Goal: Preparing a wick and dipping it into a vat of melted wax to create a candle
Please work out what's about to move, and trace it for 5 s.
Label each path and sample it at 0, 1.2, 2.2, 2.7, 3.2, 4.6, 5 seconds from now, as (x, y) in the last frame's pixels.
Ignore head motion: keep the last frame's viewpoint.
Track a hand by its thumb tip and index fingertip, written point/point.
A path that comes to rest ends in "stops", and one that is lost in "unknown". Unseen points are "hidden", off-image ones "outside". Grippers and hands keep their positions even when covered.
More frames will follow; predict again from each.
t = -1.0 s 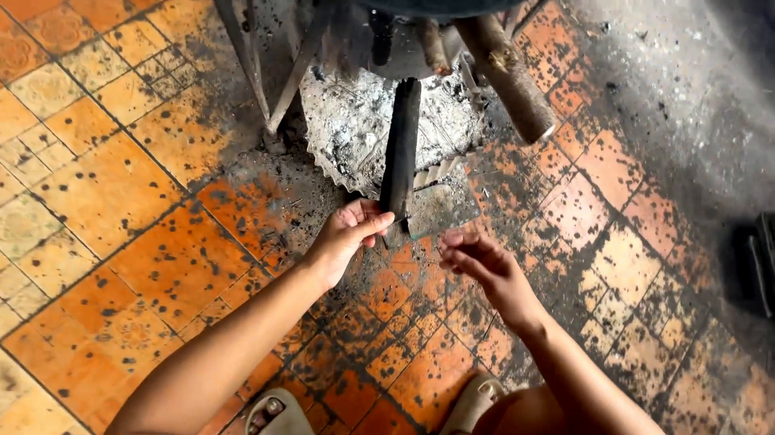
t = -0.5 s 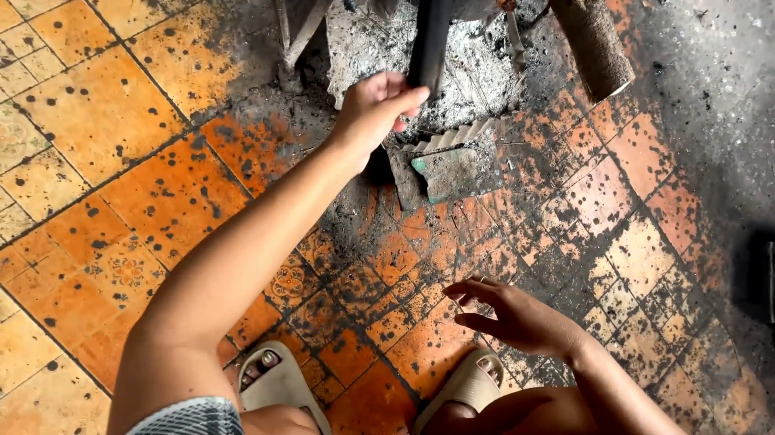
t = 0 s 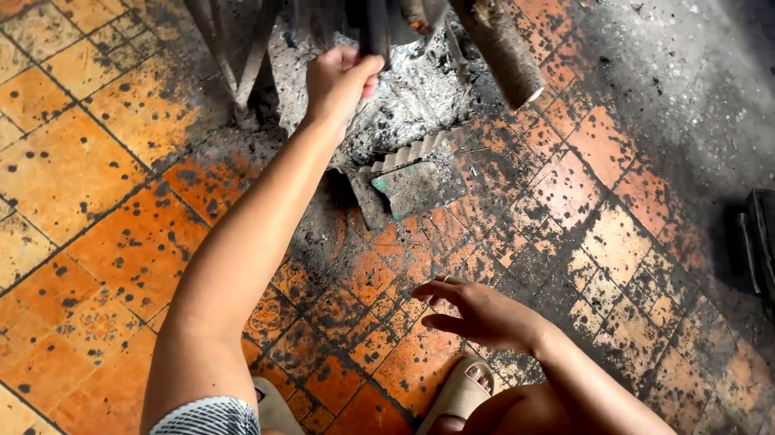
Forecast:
thick bark-covered log: (499, 46) (499, 46) (499, 46) (499, 46) (499, 46) (492, 36) (491, 32)
left hand: (379, 65)/(373, 63) (368, 68)/(358, 54) (411, 106)/(408, 97) (438, 88)/(418, 128) (385, 253)/(380, 241) (385, 231)/(387, 221) (384, 220)/(387, 209)
right hand: (422, 320)/(412, 298) (425, 316)/(413, 297) (420, 276)/(415, 254) (419, 288)/(416, 268) (527, 128)/(548, 127) (514, 96)/(545, 87) (496, 99)/(549, 74)

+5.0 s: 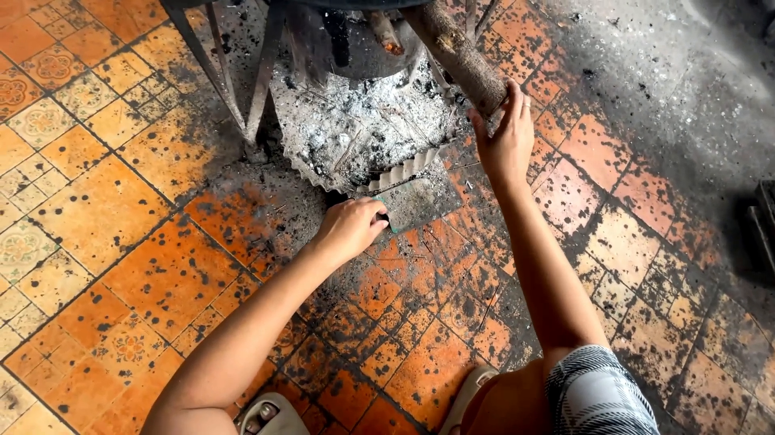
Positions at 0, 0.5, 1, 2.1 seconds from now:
left hand: (381, 225)/(384, 215) (368, 223)/(367, 210) (358, 227)/(357, 219) (399, 218)/(395, 222)
right hand: (468, 108)/(511, 83) (481, 94)/(508, 70) (471, 102)/(501, 78) (487, 144)/(536, 105)

